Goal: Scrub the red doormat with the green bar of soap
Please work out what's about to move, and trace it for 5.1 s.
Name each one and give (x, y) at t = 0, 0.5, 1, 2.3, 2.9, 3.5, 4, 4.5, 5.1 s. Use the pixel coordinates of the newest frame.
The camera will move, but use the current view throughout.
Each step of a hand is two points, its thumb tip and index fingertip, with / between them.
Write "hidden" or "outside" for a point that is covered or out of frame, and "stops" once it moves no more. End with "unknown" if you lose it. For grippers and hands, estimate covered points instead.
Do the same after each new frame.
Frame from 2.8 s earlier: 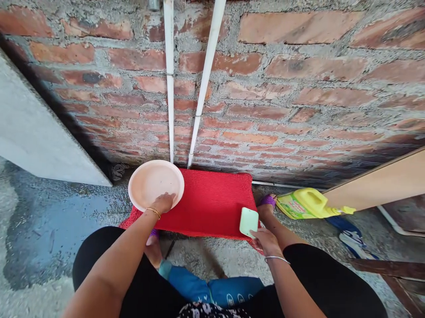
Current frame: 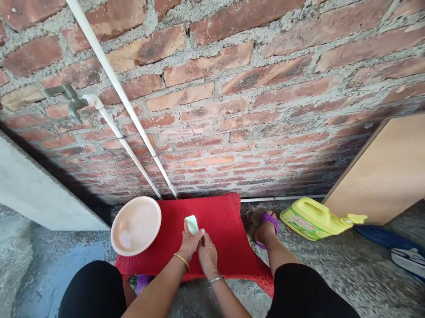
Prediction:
light green soap bar: hidden (169, 207) (190, 212) (206, 250) (197, 245) (188, 232) (173, 225) (188, 226) (192, 227)
right hand: (196, 236)/(194, 236) (212, 228)/(211, 219) stops

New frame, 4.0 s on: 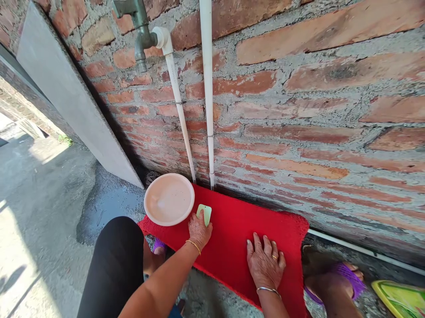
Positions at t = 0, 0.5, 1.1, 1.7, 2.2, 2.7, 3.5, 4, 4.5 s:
light green soap bar: (203, 216) (220, 225) (225, 228) (234, 228) (226, 219) (212, 199) (211, 229) (192, 227) (185, 233)
left hand: (209, 225)/(203, 211) (225, 238)/(218, 220) (230, 241)/(222, 222) (238, 241)/(230, 221) (229, 230)/(222, 213) (218, 207)/(209, 196) (214, 241)/(208, 223) (196, 236)/(191, 221) (190, 243)/(186, 227)

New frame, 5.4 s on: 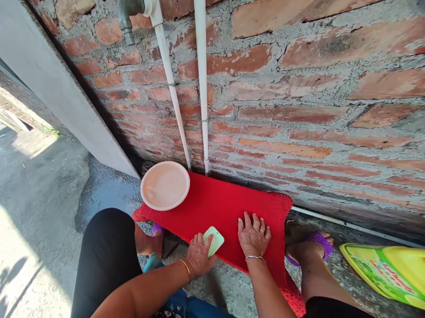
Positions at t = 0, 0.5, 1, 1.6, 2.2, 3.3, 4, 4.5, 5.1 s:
light green soap bar: (212, 241) (204, 216) (200, 202) (196, 182) (260, 207) (209, 198) (213, 203) (198, 205) (187, 214)
left hand: (211, 255)/(209, 234) (208, 227)/(203, 212) (205, 211)/(199, 199) (204, 187)/(194, 180) (263, 218)/(256, 202) (215, 208)/(207, 196) (217, 213)/(211, 200) (204, 213)/(199, 201) (188, 224)/(186, 210)
right hand: (241, 219)/(244, 213) (241, 219)/(244, 213) (242, 222)/(246, 217) (242, 223)/(246, 217) (243, 228)/(246, 219) (242, 222)/(246, 217) stops

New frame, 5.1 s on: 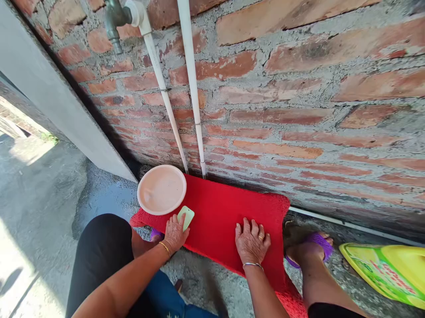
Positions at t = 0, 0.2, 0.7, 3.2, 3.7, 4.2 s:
light green soap bar: (185, 218) (173, 220) (183, 217) (200, 232) stops
left hand: (185, 228)/(183, 214) (174, 228)/(171, 215) (185, 228)/(183, 213) (163, 206)/(157, 201) (155, 198)/(154, 192) (149, 194)/(147, 191)

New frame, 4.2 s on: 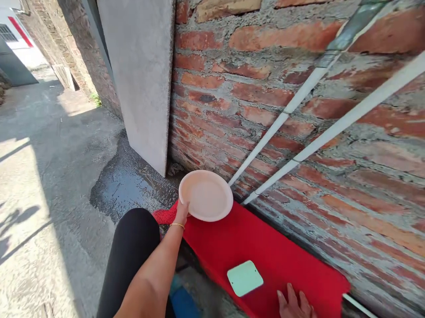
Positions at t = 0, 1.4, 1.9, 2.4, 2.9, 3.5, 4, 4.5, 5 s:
light green soap bar: (245, 278) (243, 276) (231, 222) (239, 229) (239, 220) (251, 219) (242, 231) (268, 274) (209, 234)
left hand: (190, 201)/(186, 195) (243, 301)/(243, 277) (230, 232)/(229, 220) (240, 241)/(237, 225) (243, 231)/(236, 218) (255, 229)/(245, 216) (243, 243)/(239, 228) (259, 282)/(262, 263) (207, 243)/(205, 226)

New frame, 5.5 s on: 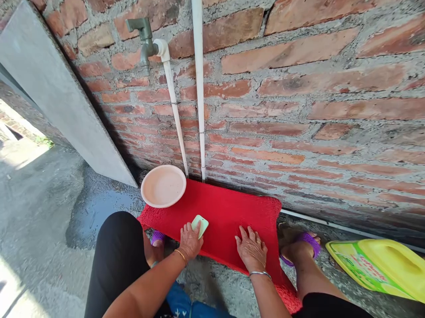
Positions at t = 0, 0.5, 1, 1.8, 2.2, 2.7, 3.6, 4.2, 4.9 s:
light green soap bar: (186, 220) (197, 224) (181, 224) (184, 227) (156, 219) (160, 219) (158, 216) (165, 221) (175, 222)

